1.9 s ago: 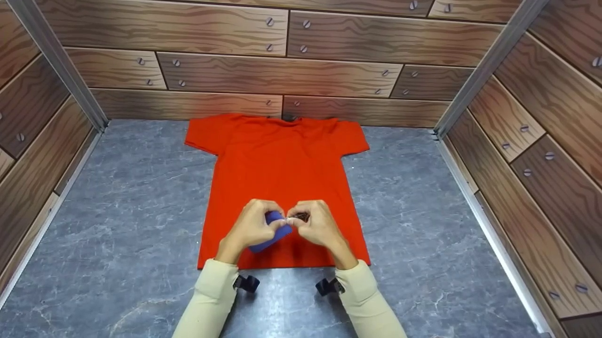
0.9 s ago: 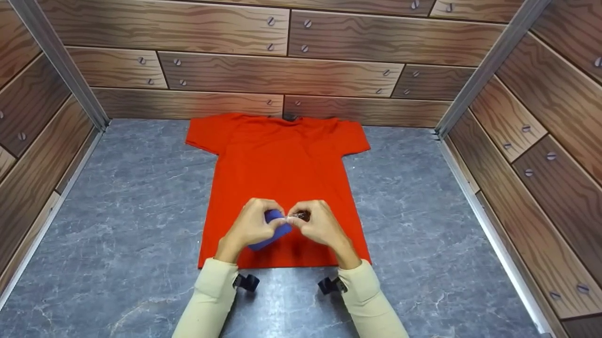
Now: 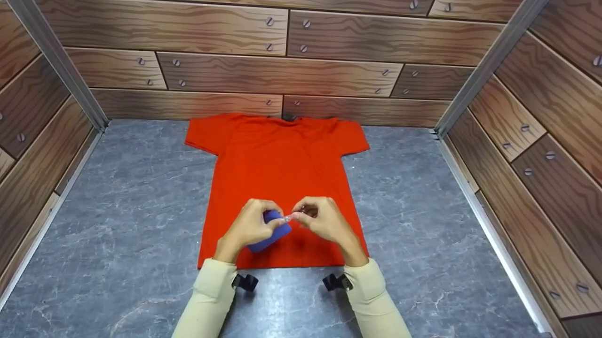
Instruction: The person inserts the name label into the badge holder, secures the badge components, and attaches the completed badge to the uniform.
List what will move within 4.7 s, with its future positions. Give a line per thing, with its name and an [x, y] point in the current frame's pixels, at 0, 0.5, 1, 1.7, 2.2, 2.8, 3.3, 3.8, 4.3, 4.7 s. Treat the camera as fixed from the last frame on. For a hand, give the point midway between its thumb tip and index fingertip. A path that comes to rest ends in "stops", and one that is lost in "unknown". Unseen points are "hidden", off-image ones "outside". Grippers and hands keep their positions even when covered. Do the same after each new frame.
blue badge holder with metal clip: [270, 233] [280, 226] [285, 221] [280, 219] [281, 228] [282, 230] [282, 232] [282, 235] [296, 234] [298, 241]
left hand: [294, 223] [300, 213] [309, 220] [303, 218] [302, 220] [304, 218] [304, 218] [304, 220] [309, 223] [310, 216]
right hand: [301, 218] [302, 213] [303, 208] [300, 212] [296, 217] [297, 214] [298, 213] [300, 212] [306, 207] [308, 206]

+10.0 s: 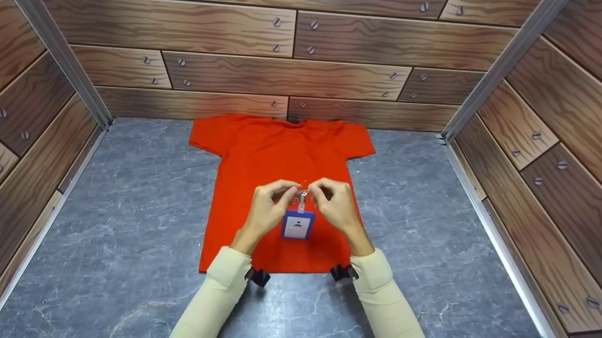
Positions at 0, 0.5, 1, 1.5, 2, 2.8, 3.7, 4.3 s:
blue badge holder with metal clip: [297, 225] [294, 209] [287, 197] [290, 195] [296, 192] [301, 190] [304, 188] [305, 187]
left hand: [309, 193] [308, 179] [300, 161] [303, 162] [307, 166] [313, 165] stops
right hand: [318, 195] [315, 181] [329, 161] [325, 161] [323, 161] stops

